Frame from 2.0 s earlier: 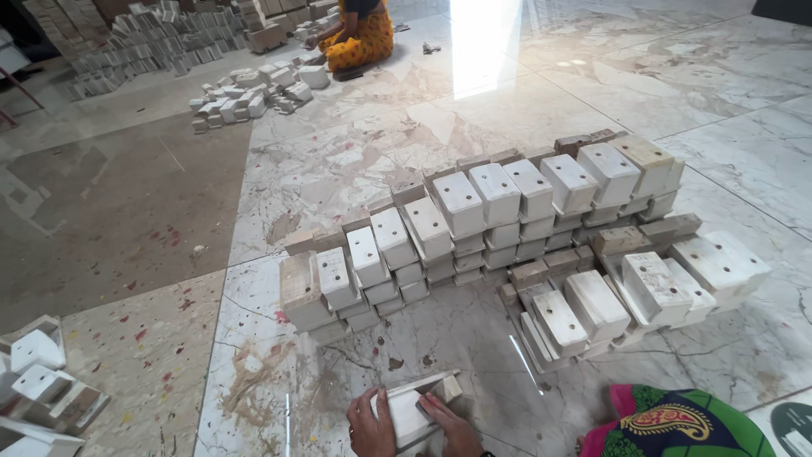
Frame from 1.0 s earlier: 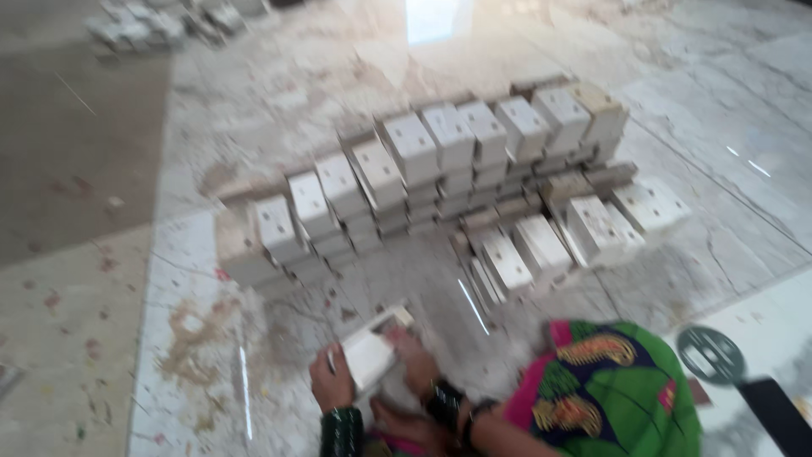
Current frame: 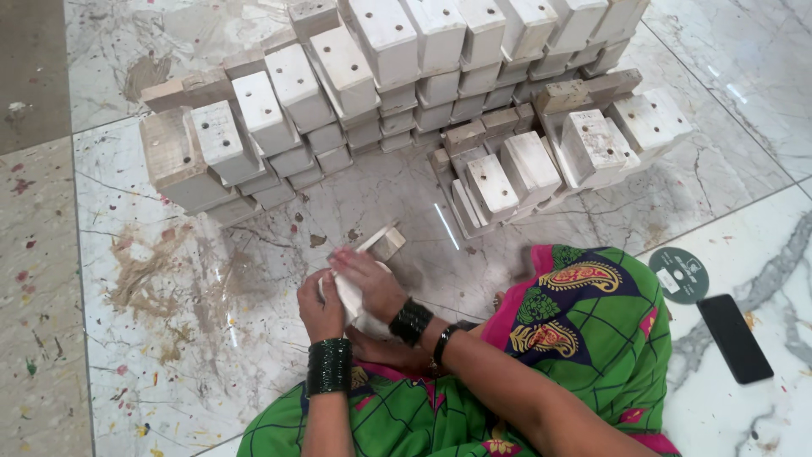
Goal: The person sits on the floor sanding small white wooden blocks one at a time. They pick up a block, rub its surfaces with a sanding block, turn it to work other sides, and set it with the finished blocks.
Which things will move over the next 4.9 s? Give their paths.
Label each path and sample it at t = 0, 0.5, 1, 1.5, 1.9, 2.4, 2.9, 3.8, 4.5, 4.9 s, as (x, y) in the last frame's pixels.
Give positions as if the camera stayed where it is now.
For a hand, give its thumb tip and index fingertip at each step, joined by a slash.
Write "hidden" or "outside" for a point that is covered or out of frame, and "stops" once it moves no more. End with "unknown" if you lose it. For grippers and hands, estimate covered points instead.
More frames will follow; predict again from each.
white wooden block assembly: (355, 282) (360, 273) (349, 264) (315, 274) (214, 308) (214, 322) (235, 340) (188, 404) (191, 402) (198, 385)
small gray sandpaper piece: hidden (427, 231) (430, 230) (433, 229) (387, 281) (446, 315) (420, 324) (373, 340) (358, 281) (247, 281)
left hand: (330, 275)/(329, 272) (321, 278)/(323, 273) (304, 283)/(307, 271) (289, 338)/(291, 308) (215, 395)/(223, 347) (224, 410)/(240, 356) (241, 416)/(254, 367) (250, 417)/(250, 390) (257, 413)/(258, 385) (236, 424)/(245, 383)
right hand: (366, 273)/(340, 257) (429, 237)/(421, 208) (393, 219)/(384, 200) (439, 224)/(435, 218) (388, 285)/(388, 274) (457, 311)/(449, 309) (308, 298)/(307, 304) (383, 325)/(370, 340) (370, 270)/(355, 275) (260, 266)/(246, 274)

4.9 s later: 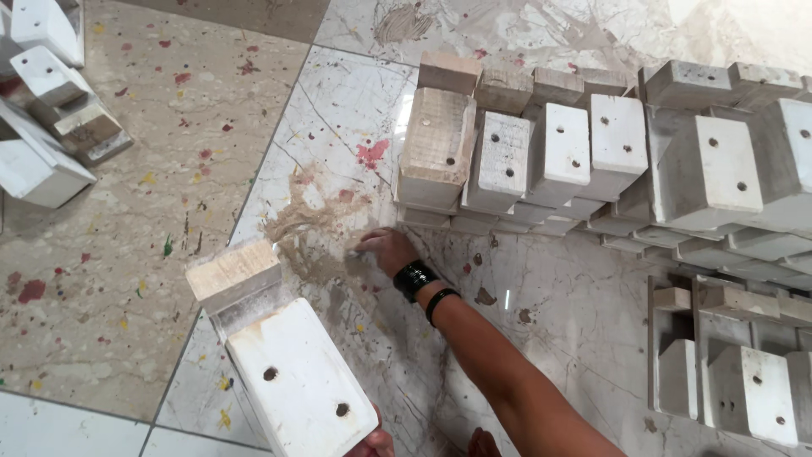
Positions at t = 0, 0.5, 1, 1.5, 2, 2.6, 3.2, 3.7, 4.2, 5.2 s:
white wooden block assembly: (282, 353) (293, 351) (312, 339) (325, 279) (325, 254) (321, 250) (297, 262) (291, 276) (416, 294) (456, 350)
small gray sandpaper piece: (357, 256) (371, 298) (416, 331) (463, 366) (447, 360) (435, 381) (508, 364) (561, 351) (464, 336) (490, 335)
left hand: (293, 417)/(323, 381) (295, 412)/(329, 371) (298, 423)/(328, 370) (314, 354)/(345, 316) (302, 297)/(324, 279) (290, 315)/(315, 284) (259, 344)/(292, 301) (264, 361)/(295, 309) (378, 361)/(385, 329) (431, 340)/(440, 309)
right hand: (376, 249)/(359, 249) (385, 301)/(375, 304) (370, 324)/(349, 316) (457, 369)/(457, 370) (429, 375)/(441, 367) (414, 399)/(421, 386) (481, 360)/(493, 325) (562, 355)/(564, 343) (481, 334)/(454, 307) (451, 398)/(481, 342)

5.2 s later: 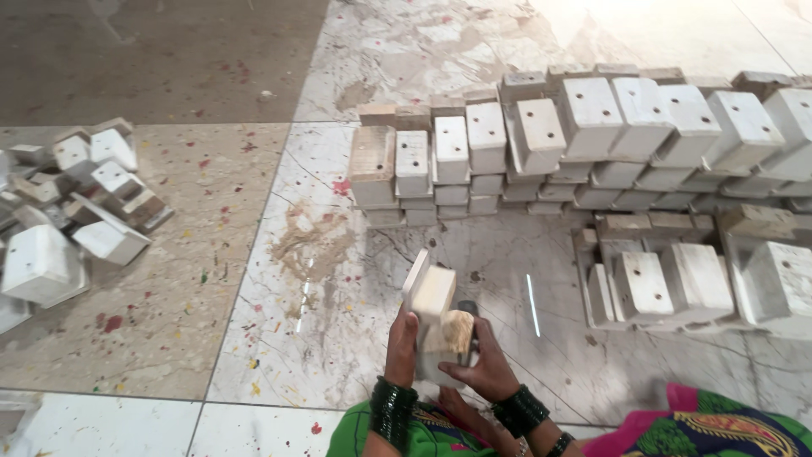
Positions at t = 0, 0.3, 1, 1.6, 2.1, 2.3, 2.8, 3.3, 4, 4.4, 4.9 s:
white wooden block assembly: (439, 324) (455, 319) (462, 333) (440, 344) (451, 335) (448, 330) (441, 311) (470, 303) stops
small gray sandpaper piece: (467, 308) (499, 298) (485, 307) (471, 310) (487, 308) (484, 310) (475, 316) (489, 304) (481, 311) stops
left hand: (412, 313)/(421, 294) (428, 314)/(418, 297) (438, 322)/(434, 311) (416, 335)/(417, 321) (421, 328)/(416, 315) (419, 318)/(412, 301) (420, 297)/(408, 265) (458, 285)/(460, 257) (454, 286)/(454, 261) (456, 284)/(456, 258) (460, 282)/(458, 256)
right hand: (444, 366)/(462, 317) (477, 347)/(493, 303) (493, 330)/(484, 312) (471, 318)/(475, 304) (499, 319)/(487, 308) (461, 357)/(451, 353) (485, 323)/(481, 304) (494, 313)/(498, 306) (485, 314)/(485, 309) (488, 312)/(490, 307) (488, 305)/(489, 302)

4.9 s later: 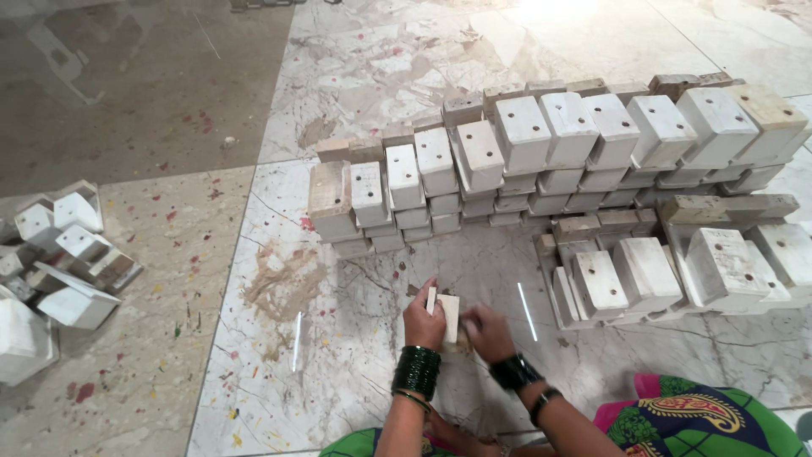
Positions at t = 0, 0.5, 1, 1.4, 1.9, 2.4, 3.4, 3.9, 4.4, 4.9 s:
small gray sandpaper piece: (466, 325) (461, 344) (460, 323) (463, 338) (472, 325) (481, 296) (472, 317) (475, 310) (467, 338) (466, 322)
left hand: (437, 301)/(433, 276) (434, 302)/(433, 276) (432, 302)/(432, 277) (436, 302)/(438, 276) (436, 302)/(437, 276) (445, 302)/(452, 289) (440, 298)/(451, 280) (434, 308)/(453, 280) (432, 308)/(453, 284) (435, 310)/(455, 289)
right hand: (470, 320)/(470, 316) (458, 351)/(456, 347) (465, 342)/(456, 335) (470, 345)/(460, 336) (477, 329)/(468, 323) (486, 311)/(491, 286) (467, 320)/(480, 297) (469, 321)/(480, 295) (464, 330)/(473, 324) (468, 325)/(473, 323)

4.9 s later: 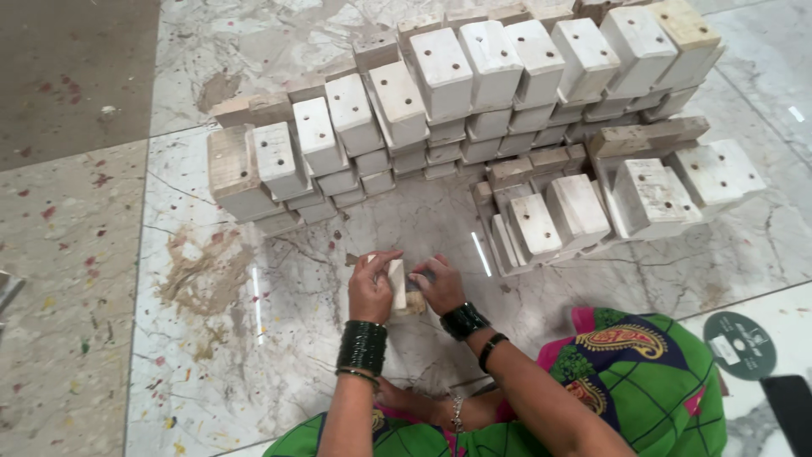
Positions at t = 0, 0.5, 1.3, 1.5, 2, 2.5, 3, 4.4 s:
small gray sandpaper piece: (415, 281) (418, 297) (419, 274) (416, 293) (418, 275) (420, 301) (419, 273) (447, 275)
right hand: (417, 284)/(422, 281) (416, 285)/(418, 280) (417, 278)/(420, 275) (415, 282)/(413, 278) (417, 280)/(420, 279) (420, 288)/(419, 287) (419, 277)/(422, 277) (453, 271)/(449, 270)

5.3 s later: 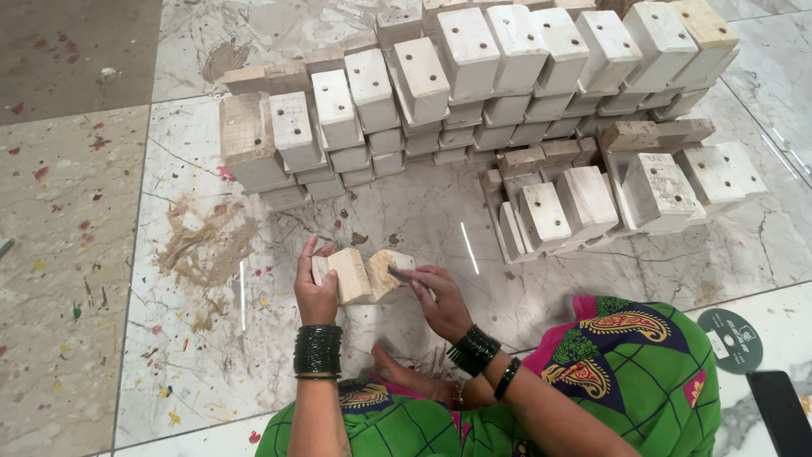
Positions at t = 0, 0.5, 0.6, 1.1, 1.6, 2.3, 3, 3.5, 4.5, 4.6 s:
white wooden block assembly: (363, 273) (364, 275) (360, 276) (370, 274) (362, 277) (360, 282) (377, 266) (291, 236) (280, 261) (259, 267)
small gray sandpaper piece: (400, 274) (396, 285) (395, 287) (391, 295) (426, 256) (427, 273) (427, 287) (376, 334) (438, 356) (420, 354)
left hand: (332, 274)/(314, 234) (342, 276)/(327, 239) (342, 276)/(327, 239) (348, 274)/(336, 237) (338, 286)/(308, 251) (335, 294)/(312, 252) (345, 289)/(328, 280) (278, 324)/(264, 317) (295, 378)/(280, 356) (290, 396)/(275, 368)
right hand: (415, 280)/(405, 267) (391, 282)/(371, 257) (389, 285)/(369, 260) (392, 280)/(379, 269) (439, 269)/(424, 252) (393, 323)/(382, 318) (445, 292)/(427, 277) (382, 337)/(382, 320) (451, 351)/(429, 359) (437, 356)/(414, 363)

